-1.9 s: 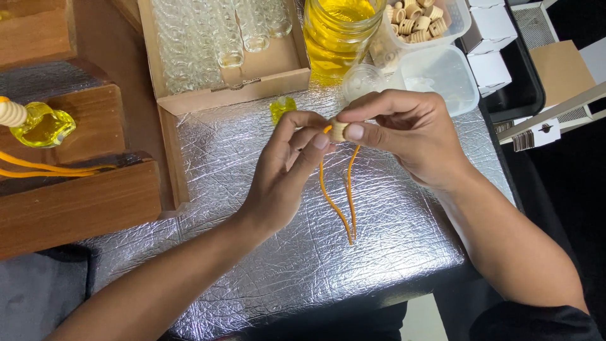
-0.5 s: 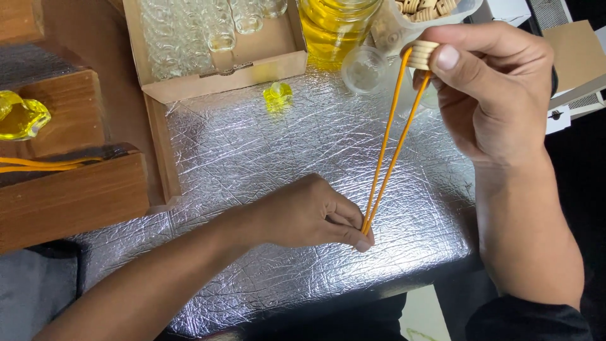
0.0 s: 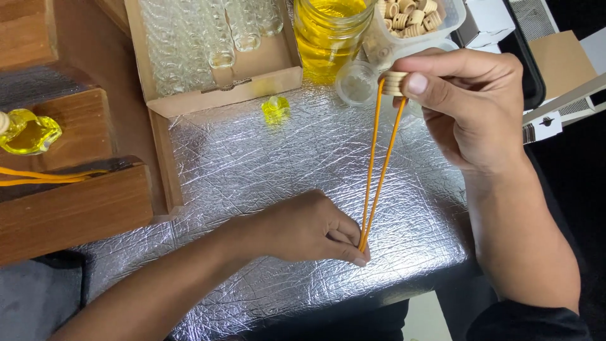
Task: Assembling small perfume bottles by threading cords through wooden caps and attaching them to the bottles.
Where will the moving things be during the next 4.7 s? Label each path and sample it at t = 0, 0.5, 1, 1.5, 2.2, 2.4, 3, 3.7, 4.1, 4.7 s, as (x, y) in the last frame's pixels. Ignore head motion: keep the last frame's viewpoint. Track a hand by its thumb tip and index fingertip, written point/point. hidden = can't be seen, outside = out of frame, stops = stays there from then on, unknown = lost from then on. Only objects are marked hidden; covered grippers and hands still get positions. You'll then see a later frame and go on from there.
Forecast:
ribbed wooden cap: (394, 83) (364, 104) (328, 130) (329, 129) (383, 83) (398, 68) (390, 69) (398, 61) (396, 62) (399, 58)
orange cord: (388, 152) (380, 156) (347, 175) (346, 173) (366, 139) (384, 138) (380, 146) (384, 144) (383, 142) (374, 120)
left hand: (358, 267)/(365, 259) (362, 206)/(374, 174) (311, 148)/(315, 127) (314, 148)/(314, 127) (324, 157)/(358, 187) (361, 198)/(378, 187) (363, 241)/(369, 232) (363, 238)/(368, 231) (362, 237)/(367, 230) (284, 129)/(270, 88)
right hand: (405, 86)/(404, 66) (378, 109)/(371, 91) (339, 134)/(331, 113) (341, 134)/(333, 115) (396, 86)/(393, 67) (409, 71)/(404, 54) (402, 72)/(397, 52) (409, 65)/(406, 44) (409, 66)/(405, 43) (411, 64)/(411, 44)

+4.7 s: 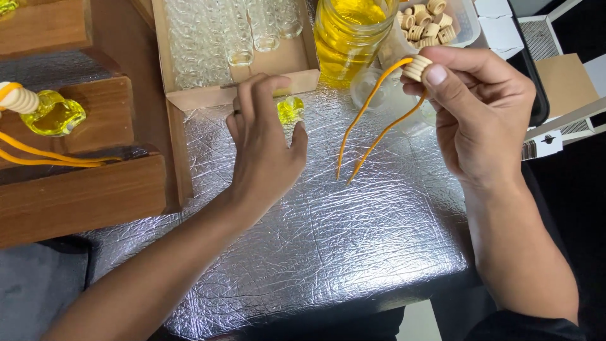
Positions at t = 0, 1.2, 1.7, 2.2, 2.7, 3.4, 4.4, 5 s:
ribbed wooden cap: (417, 67) (356, 107) (351, 108) (344, 116) (349, 111) (344, 113) (339, 118) (339, 131)
orange cord: (388, 125) (369, 149) (363, 154) (362, 157) (366, 154) (365, 154) (357, 157) (360, 168)
small yellow perfume bottle: (289, 110) (344, 148) (330, 134) (336, 139) (338, 130) (335, 133) (326, 133) (328, 140)
left hand: (298, 129)/(288, 89) (347, 166)/(341, 142) (322, 140)/(336, 128) (332, 145)/(342, 131) (340, 151)/(336, 115) (332, 145)/(323, 126) (335, 143)/(328, 123) (342, 152)/(336, 125)
right hand: (429, 73)/(429, 55) (365, 117)/(364, 93) (360, 117)/(359, 95) (354, 128)/(352, 104) (353, 127)/(357, 107) (352, 124)/(353, 106) (346, 130)/(346, 110) (342, 144)/(334, 116)

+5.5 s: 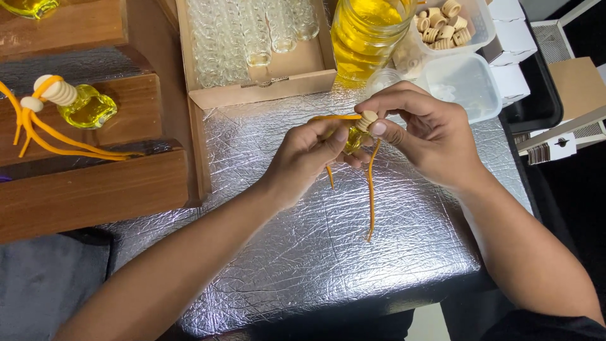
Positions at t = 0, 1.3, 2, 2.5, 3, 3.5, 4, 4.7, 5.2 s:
ribbed wooden cap: (366, 120) (364, 129) (358, 127) (364, 118) (386, 143) (441, 98) (456, 73) (392, 122) (364, 124)
orange cord: (372, 159) (372, 164) (337, 139) (338, 114) (358, 141) (397, 129) (401, 127) (346, 111) (342, 121)
small yellow perfume bottle: (355, 139) (356, 143) (347, 134) (354, 132) (371, 161) (417, 123) (433, 98) (378, 144) (353, 138)
left hand: (348, 135)/(365, 124) (355, 155)/(361, 129) (359, 151)/(350, 127) (354, 135)/(370, 118) (334, 102)/(356, 75) (387, 181)/(416, 174) (396, 210)/(420, 215) (311, 113)/(329, 129) (372, 148)/(368, 99)
right hand: (373, 128)/(363, 105) (365, 139)/(356, 122) (368, 129)/(387, 138) (359, 126)/(353, 99) (379, 161)/(368, 129) (444, 107)/(422, 82) (453, 73)/(444, 55) (382, 133)/(380, 118) (363, 133)/(356, 116)

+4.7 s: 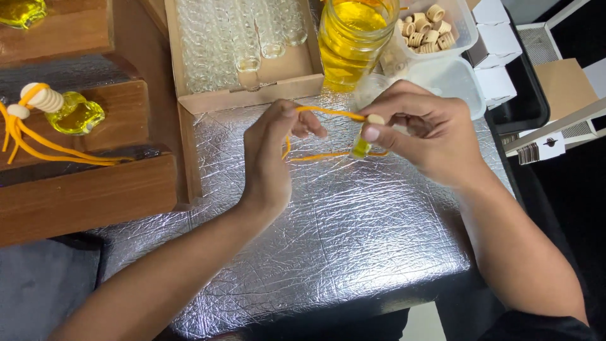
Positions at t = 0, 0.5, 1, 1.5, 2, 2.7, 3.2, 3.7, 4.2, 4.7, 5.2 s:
ribbed wooden cap: (374, 122) (347, 124) (320, 117) (295, 110) (288, 114) stops
orange cord: (329, 112) (326, 122) (331, 131) (328, 124) (310, 125) (295, 160) (316, 135) (312, 132) (311, 134) (309, 138) (317, 137)
small yellow perfume bottle: (362, 144) (337, 139) (310, 120) (291, 124) (286, 127) stops
left hand: (294, 115)/(313, 130) (355, 149)/(351, 100) (307, 132)/(316, 93) (275, 137)/(295, 109) (267, 152)/(247, 160) (303, 106)/(269, 126) (301, 124)/(283, 105) (223, 134)/(232, 135) (239, 129)/(239, 148) (285, 143)/(278, 175) (273, 212)/(291, 206)
right hand: (365, 134)/(363, 118) (348, 134)/(341, 116) (333, 146)/(332, 102) (348, 139)/(352, 113) (319, 174)/(314, 164) (326, 180)/(308, 172) (331, 157)/(322, 151) (323, 209)/(302, 208) (322, 222)/(304, 214) (318, 218)/(305, 212) (322, 223)/(305, 208)

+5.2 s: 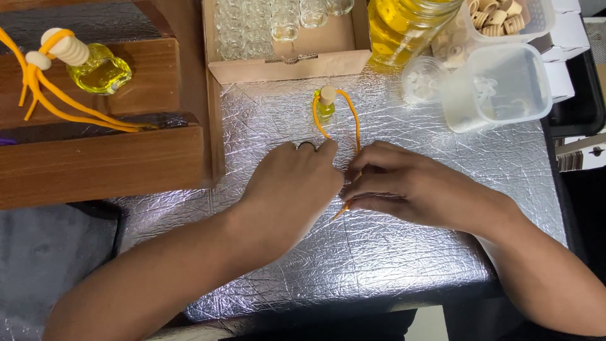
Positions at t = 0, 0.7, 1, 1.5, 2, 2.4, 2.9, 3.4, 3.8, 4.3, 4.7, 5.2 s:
orange cord: (356, 121) (389, 108) (371, 106) (367, 108) (366, 108) (365, 107) (363, 106) (364, 106) (368, 105) (378, 111) (375, 111) (373, 107)
left hand: (298, 197)/(317, 192) (383, 111)/(387, 86) (375, 114)/(371, 112) (369, 124)/(369, 127) (365, 122)/(370, 121) (379, 140)/(379, 136) (379, 141)/(380, 135) (380, 143)/(382, 138) (380, 148)/(385, 143) (386, 151)/(395, 147) (394, 154)/(399, 151) (394, 154)/(399, 157)
right hand: (355, 215)/(337, 197) (405, 112)/(403, 108) (400, 113)/(403, 109) (381, 123)/(384, 120) (375, 132)/(373, 134) (393, 117)/(389, 120) (388, 120)/(389, 123) (394, 119)/(393, 123) (392, 123)/(397, 129) (400, 124)/(409, 132) (540, 97)/(532, 99) outside

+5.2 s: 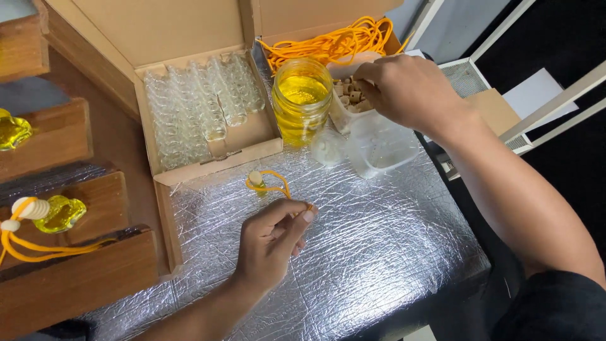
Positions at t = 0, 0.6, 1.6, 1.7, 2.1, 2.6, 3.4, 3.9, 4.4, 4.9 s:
orange cord: (284, 186) (280, 176) (277, 182) (276, 184) (272, 188) (274, 188) (282, 177) (281, 170) (280, 177) (274, 175)
small wooden bead: hidden hidden hidden hidden hidden hidden (324, 119) (297, 163) (294, 170) (288, 183)
left hand: (307, 218)/(315, 217) (303, 208)/(313, 212) (302, 212)/(309, 216) (302, 214)/(310, 217) (304, 220)/(310, 223) (304, 219)/(310, 219) (300, 212)/(306, 216) (285, 196)/(290, 207) (279, 197)/(287, 207) (278, 199)/(284, 208)
right hand: (359, 83)/(359, 80) (345, 81)/(333, 75) (338, 84)/(338, 91) (341, 85)/(334, 87) (346, 87)/(332, 88) (346, 86)/(325, 86) (329, 129)/(320, 121) (306, 164)/(287, 171) (302, 172)/(285, 177) (294, 185)/(279, 182)

